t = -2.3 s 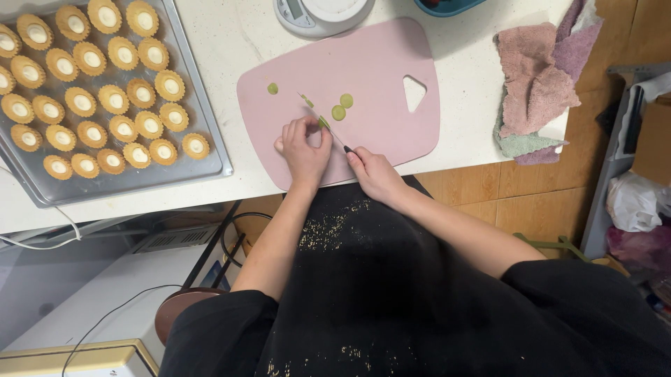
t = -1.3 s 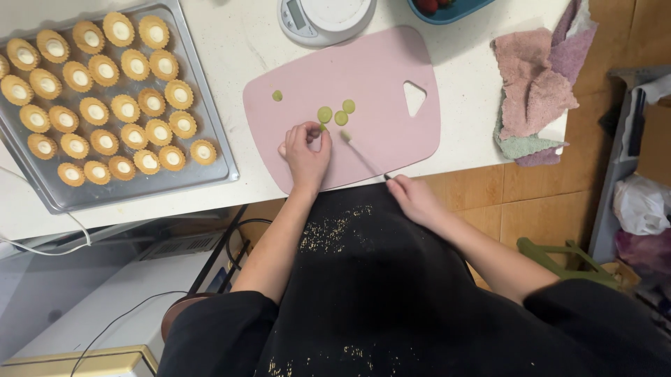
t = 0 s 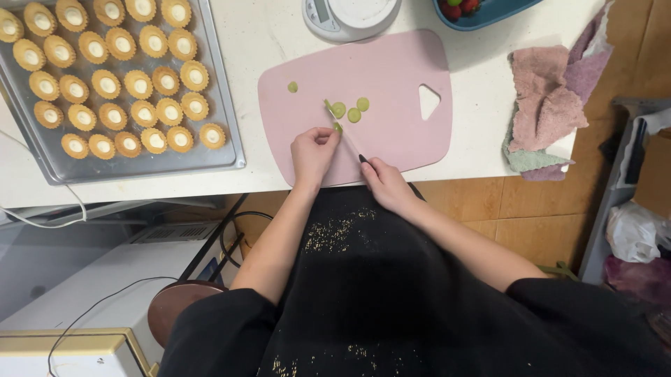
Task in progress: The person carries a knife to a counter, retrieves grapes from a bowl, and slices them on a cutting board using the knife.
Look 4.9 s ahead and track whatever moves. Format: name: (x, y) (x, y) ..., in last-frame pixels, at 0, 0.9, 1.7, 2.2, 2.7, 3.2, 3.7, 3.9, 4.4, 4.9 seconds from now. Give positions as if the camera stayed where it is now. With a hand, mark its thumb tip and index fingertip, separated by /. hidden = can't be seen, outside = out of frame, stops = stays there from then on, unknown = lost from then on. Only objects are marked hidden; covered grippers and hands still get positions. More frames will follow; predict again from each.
black-handled knife: (352, 147) (346, 142) (345, 142) (347, 141) (347, 140) (343, 136) (343, 137) (347, 142) (377, 168) (419, 148)
right hand: (364, 165)/(365, 175) (358, 159)/(359, 170) (356, 159)/(357, 168) (357, 158)/(359, 167) (357, 157)/(358, 164) (353, 153)/(355, 161) (352, 153)/(356, 160) (357, 158)/(359, 165) (393, 187)/(397, 193) (430, 171)/(424, 183)

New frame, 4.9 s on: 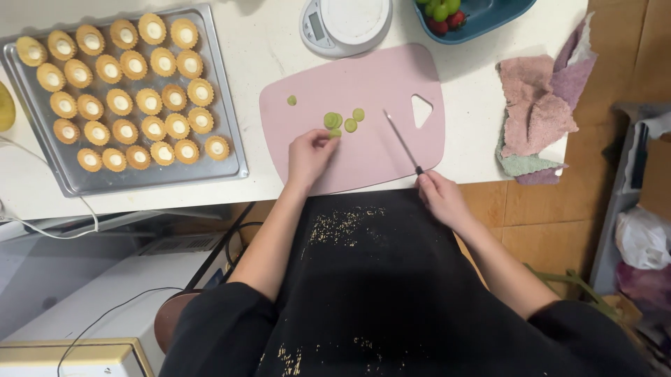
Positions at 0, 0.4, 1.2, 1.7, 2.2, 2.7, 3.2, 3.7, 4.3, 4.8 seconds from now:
black-handled knife: (410, 155) (425, 144) (428, 154) (476, 191) (502, 195) (493, 177) (346, 169) (362, 151) (338, 159) (332, 156)
green grape: hidden hidden hidden hidden hidden (424, 121) (289, 160) (301, 141) (310, 133) (309, 131)
green grape slices: (345, 120) (345, 120) (345, 120) (345, 120) (345, 120) (345, 120) (345, 120) (369, 107) stops
left hand: (335, 139)/(331, 135) (332, 148)/(320, 139) outside (476, 110)/(485, 90) (500, 28)/(509, 10) (425, 124)/(410, 107) (295, 161)/(286, 153) (311, 150)/(305, 135) (315, 144)/(310, 130) (315, 143)/(309, 130)
right hand: (421, 177)/(417, 189) (435, 169)/(428, 180) (437, 182)/(429, 192) (474, 218)/(462, 225) (504, 221)/(490, 226) (500, 204)/(488, 212) (363, 185)/(366, 188) (365, 173)/(365, 184) (348, 178)/(348, 186) (339, 173)/(343, 181)

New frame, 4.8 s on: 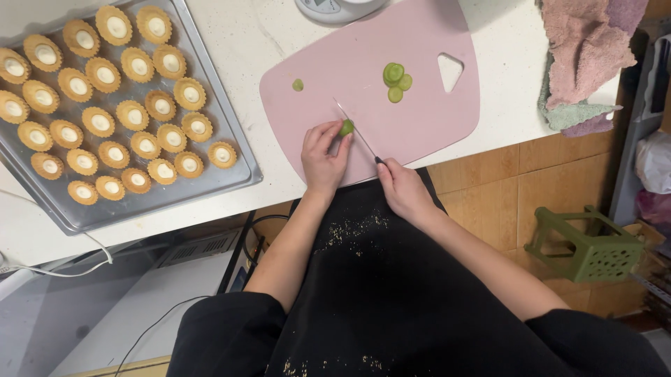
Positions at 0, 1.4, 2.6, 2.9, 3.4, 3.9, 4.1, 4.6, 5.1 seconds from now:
black-handled knife: (368, 147) (372, 169) (388, 152) (388, 152) (387, 152) (381, 143) (386, 153) (394, 145) (378, 143)
green grape: (346, 127) (356, 140) (370, 127) (369, 126) (368, 126) stops
left hand: (350, 136)/(343, 123) (335, 164)/(337, 154) (369, 137)/(363, 125) stops
right hand: (379, 165)/(382, 171) (389, 185)/(394, 178) (402, 172)/(398, 179) (401, 173)/(398, 177) (399, 173)/(397, 179) (394, 164)/(395, 172) (398, 172)/(401, 178) (407, 167)/(401, 179) (392, 163)/(390, 171)

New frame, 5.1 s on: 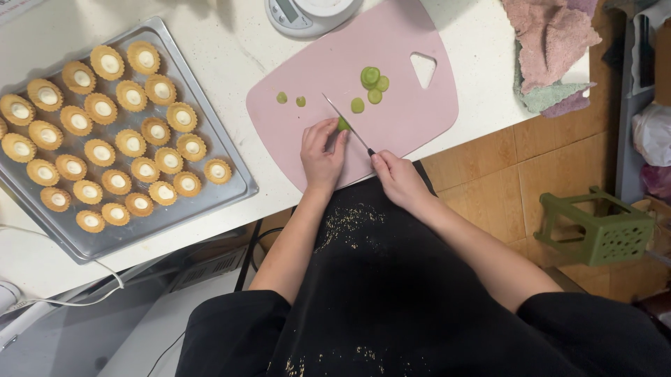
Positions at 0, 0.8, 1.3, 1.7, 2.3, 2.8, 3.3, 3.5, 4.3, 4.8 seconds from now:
black-handled knife: (360, 139) (360, 140) (387, 143) (356, 137) (356, 136) (352, 134) (383, 150) (365, 144) stops
right hand: (375, 157)/(375, 166) (372, 158)/(379, 164) (400, 166)/(395, 181) (370, 157)/(370, 163) (368, 155)/(372, 161) (366, 153)/(372, 159) (398, 173)/(395, 186) (380, 164)/(380, 170) (374, 162)/(376, 169) (373, 161)/(376, 167)

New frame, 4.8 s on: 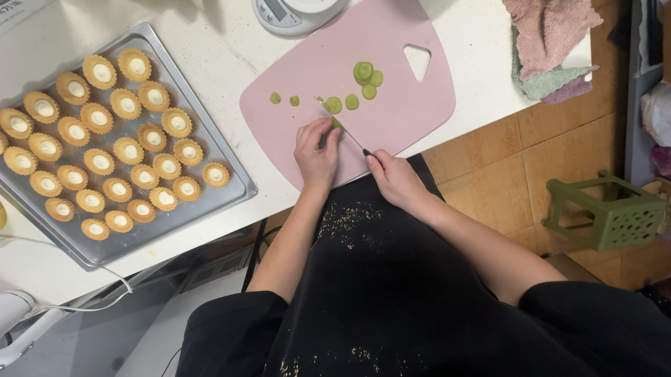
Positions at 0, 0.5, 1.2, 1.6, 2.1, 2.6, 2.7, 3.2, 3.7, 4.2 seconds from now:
black-handled knife: (355, 140) (356, 142) (351, 137) (363, 148) (390, 142) (385, 137) (385, 136) (400, 136) (388, 136) (359, 140)
green grape: (335, 123) (336, 124) (337, 123) (336, 123) (334, 124) (356, 137) (355, 136) (348, 140) (333, 129) (321, 124)
left hand: (338, 129)/(331, 124) (338, 130)/(331, 124) (338, 130)/(332, 125) (338, 129)/(331, 124) (339, 131)/(330, 120) (360, 141)/(350, 118) (362, 141)/(351, 114) (347, 138)/(322, 110) (339, 134)/(324, 111) (324, 132)/(319, 126)
right hand: (368, 158)/(373, 165) (369, 160)/(376, 166) (364, 154)/(371, 161) (377, 165)/(383, 171) (404, 164)/(404, 170) (401, 155)/(407, 151) (401, 156)/(406, 151) (414, 157)/(416, 155) (401, 155)/(399, 162) (374, 157)/(375, 170)

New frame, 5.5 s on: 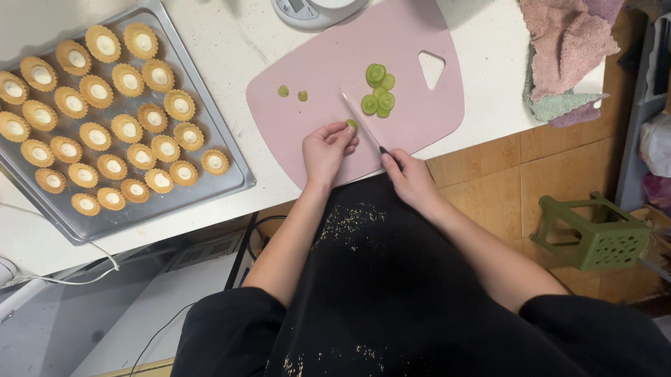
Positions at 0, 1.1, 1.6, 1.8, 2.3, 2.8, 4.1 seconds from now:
black-handled knife: (373, 138) (369, 143) (366, 140) (381, 157) (424, 163) (446, 145) (493, 115)
left hand: (350, 129)/(350, 126) (353, 128)/(349, 123) (352, 127)/(350, 124) (351, 128)/(350, 125) (355, 126)/(353, 126) (357, 138)/(349, 123) (599, 367)/(629, 348)
right hand: (383, 158)/(384, 162) (380, 162)/(380, 166) (379, 161)/(380, 164) (394, 177)/(394, 177) (438, 187)/(433, 192) (458, 169)/(450, 178) (499, 143)/(485, 153)

